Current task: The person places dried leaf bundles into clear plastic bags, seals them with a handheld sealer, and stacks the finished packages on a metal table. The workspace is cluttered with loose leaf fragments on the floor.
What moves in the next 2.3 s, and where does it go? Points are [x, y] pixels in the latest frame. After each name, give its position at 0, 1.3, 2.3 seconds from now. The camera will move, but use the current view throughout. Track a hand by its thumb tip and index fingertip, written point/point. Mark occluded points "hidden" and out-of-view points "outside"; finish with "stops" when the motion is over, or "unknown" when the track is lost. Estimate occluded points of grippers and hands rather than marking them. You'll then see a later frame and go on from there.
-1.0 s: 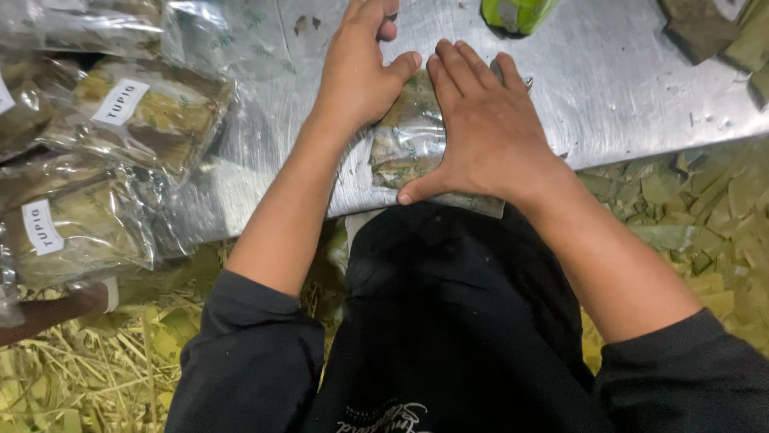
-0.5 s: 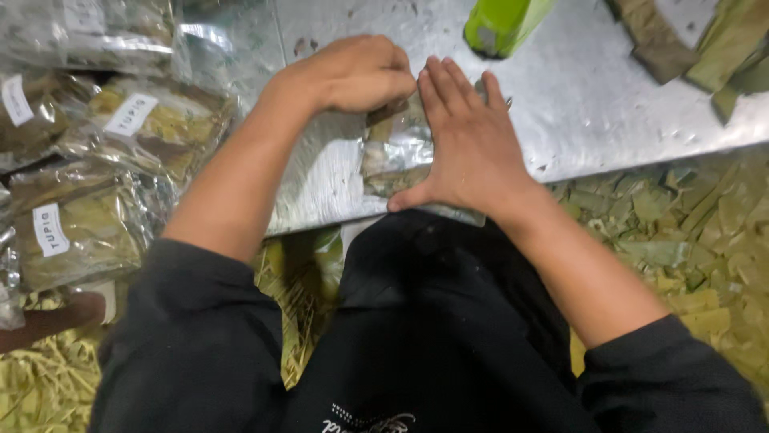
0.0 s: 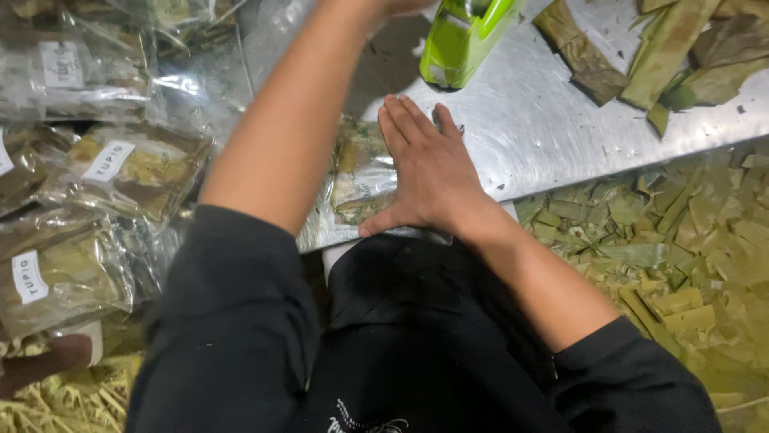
left hand: outside/[419, 19] [353, 201]/[350, 212] [361, 218]/[347, 179]
right hand: [366, 238]/[389, 109] [367, 231]/[398, 107] [383, 225]/[389, 106]

